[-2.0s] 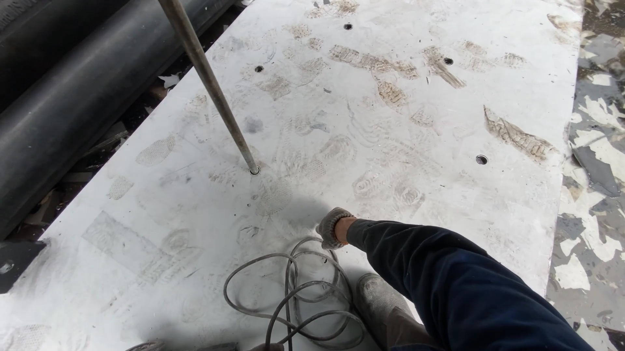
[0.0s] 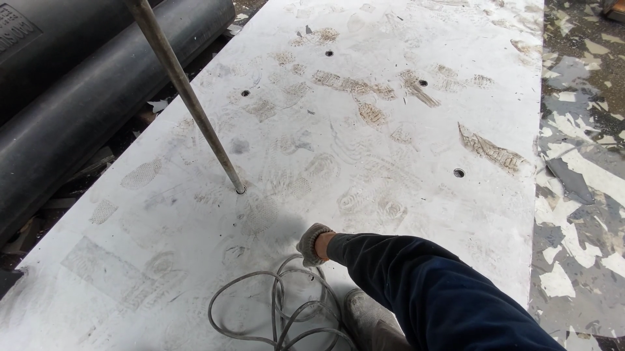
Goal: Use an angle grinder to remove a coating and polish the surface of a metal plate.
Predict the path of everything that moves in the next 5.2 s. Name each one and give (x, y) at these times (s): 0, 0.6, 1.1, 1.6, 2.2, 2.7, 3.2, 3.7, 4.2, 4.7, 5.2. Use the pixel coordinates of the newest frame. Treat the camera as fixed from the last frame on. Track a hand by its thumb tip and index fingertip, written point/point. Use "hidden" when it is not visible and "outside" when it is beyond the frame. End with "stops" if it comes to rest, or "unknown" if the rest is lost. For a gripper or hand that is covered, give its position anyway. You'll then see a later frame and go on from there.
extension socket box with cable: hidden hidden outside outside outside (310, 302) (329, 252) (321, 255) stops
right hand: (312, 259)/(306, 247) (308, 263)/(301, 253) (345, 326)/(343, 305) outside/(383, 344) (372, 349)/(385, 338) (420, 326)/(437, 330) (393, 265)/(390, 264) (367, 295)/(354, 266) (360, 269)/(355, 244) (361, 257)/(362, 230) (337, 302)/(332, 279)

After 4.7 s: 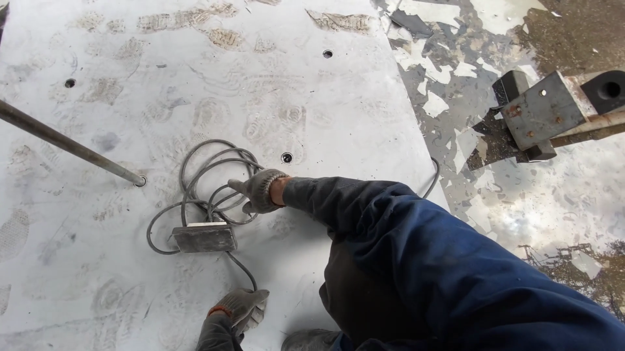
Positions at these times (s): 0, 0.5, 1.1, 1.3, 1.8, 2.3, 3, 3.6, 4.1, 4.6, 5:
extension socket box with cable: (204, 237) (204, 237) (204, 237) (204, 237) (204, 237) (167, 267) (104, 312) (144, 111) (185, 95) hidden hidden
right hand: (247, 211)/(231, 181) (247, 274)/(231, 251) (293, 250)/(301, 235) (306, 251)/(307, 234) (316, 249)/(311, 240) (279, 194)/(284, 194) (137, 245)/(143, 252) outside/(249, 15) (264, 152)/(266, 150) (311, 186)/(311, 173) (224, 218)/(219, 213)

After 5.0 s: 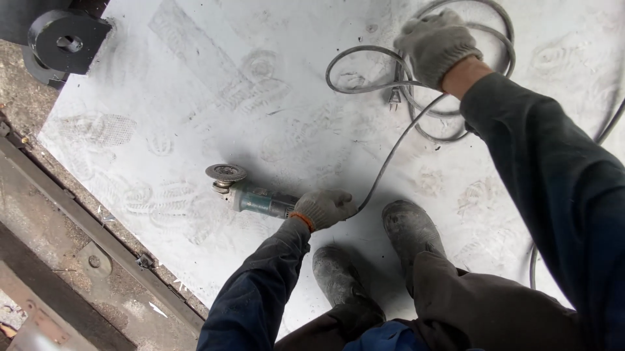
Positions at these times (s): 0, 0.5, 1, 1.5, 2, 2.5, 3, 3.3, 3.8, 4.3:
extension socket box with cable: hidden hidden hidden outside outside outside outside (539, 22) stops
grey grinder power cord with plug: (430, 83) (447, 139) (452, 148) (442, 161) (435, 165) (445, 148) (443, 155) (439, 155) (439, 158) (439, 165)
left hand: (355, 210)/(347, 203) (349, 202)/(342, 198) (347, 199)/(340, 196) (342, 200)/(334, 203) (337, 202)/(330, 206) (337, 191)/(333, 199) (333, 189)/(330, 206) (331, 191)/(329, 206) (331, 195)/(329, 212) (333, 198)/(330, 212)
right hand: (411, 61)/(406, 45) (437, 99)/(443, 97) (465, 103)/(472, 99) (442, 121)/(450, 124) (449, 124)/(449, 118) (571, 29)/(582, 24) (524, 83)/(532, 79) (575, 52)/(575, 42) (572, 54)/(584, 57) (566, 41)/(586, 44)

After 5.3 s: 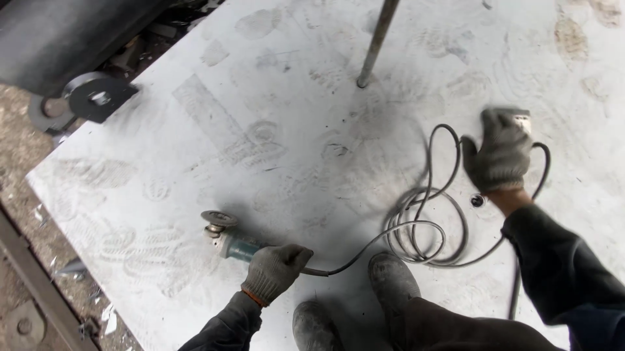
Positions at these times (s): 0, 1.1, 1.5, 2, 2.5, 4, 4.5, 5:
teal angle grinder with green disc: (242, 250) (242, 250) (236, 256) (163, 282) (213, 330) (180, 335) (186, 329) (205, 292)
grey grinder power cord with plug: (430, 219) (430, 219) (374, 173) hidden hidden hidden hidden hidden
left hand: (310, 259)/(304, 257) outside/(208, 344) outside/(220, 350) outside outside outside unknown
right hand: (461, 147)/(480, 127) (340, 271)/(335, 229) (247, 279)/(220, 244) (175, 304)/(168, 299) outside/(207, 328) outside/(176, 337) (172, 347)/(180, 331) (191, 309)/(198, 294)

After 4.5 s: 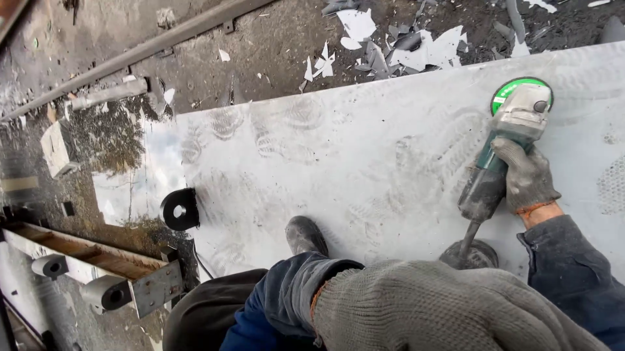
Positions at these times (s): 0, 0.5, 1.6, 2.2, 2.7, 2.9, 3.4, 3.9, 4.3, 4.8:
teal angle grinder with green disc: (500, 158) (512, 178) (546, 178) (568, 163) (582, 167) (583, 175) (585, 178) (460, 167) (623, 164) (426, 151)
right hand: (499, 142)/(498, 136) (513, 165)/(514, 159) (538, 186)/(519, 193) (569, 177)/(534, 170) (582, 178)/(544, 171) (587, 183)/(549, 174) (575, 191)/(550, 181) (450, 198)/(484, 177) (591, 174)/(608, 179) (432, 178)/(467, 155)

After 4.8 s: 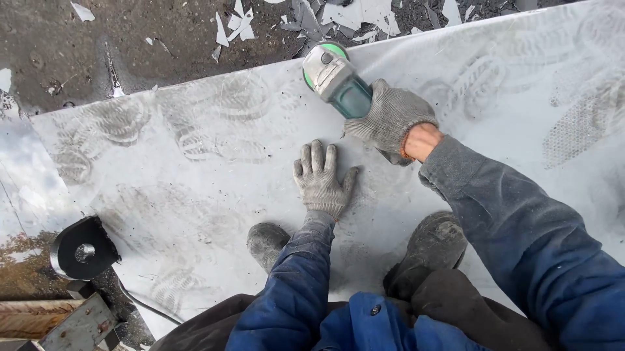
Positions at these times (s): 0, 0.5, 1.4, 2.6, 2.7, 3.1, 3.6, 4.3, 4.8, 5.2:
teal angle grinder with green disc: (349, 95) (472, 60) (381, 58) (342, 84) (321, 92) outside outside outside outside (460, 75)
grey grinder power cord with plug: (509, 221) (514, 217) (462, 191) (431, 205) (439, 197) (568, 169) (617, 210) (583, 241) outside (581, 247)
left hand: (357, 170)/(332, 146) (330, 150)/(297, 136) (313, 144)/(281, 134) (320, 146)/(289, 132) (313, 147)/(280, 137) (312, 143)/(275, 138) (327, 153)/(292, 145) (320, 160)/(287, 151) (319, 153)/(283, 150) (318, 148)/(282, 144)
right hand: (359, 125)/(390, 91) (453, 71)/(467, 82) (351, 74)/(378, 81) (333, 121)/(350, 108) (319, 124)/(344, 97) (519, 12)/(536, 18) (618, 37)/outside outside (618, 27)/outside (469, 98)/(485, 70)

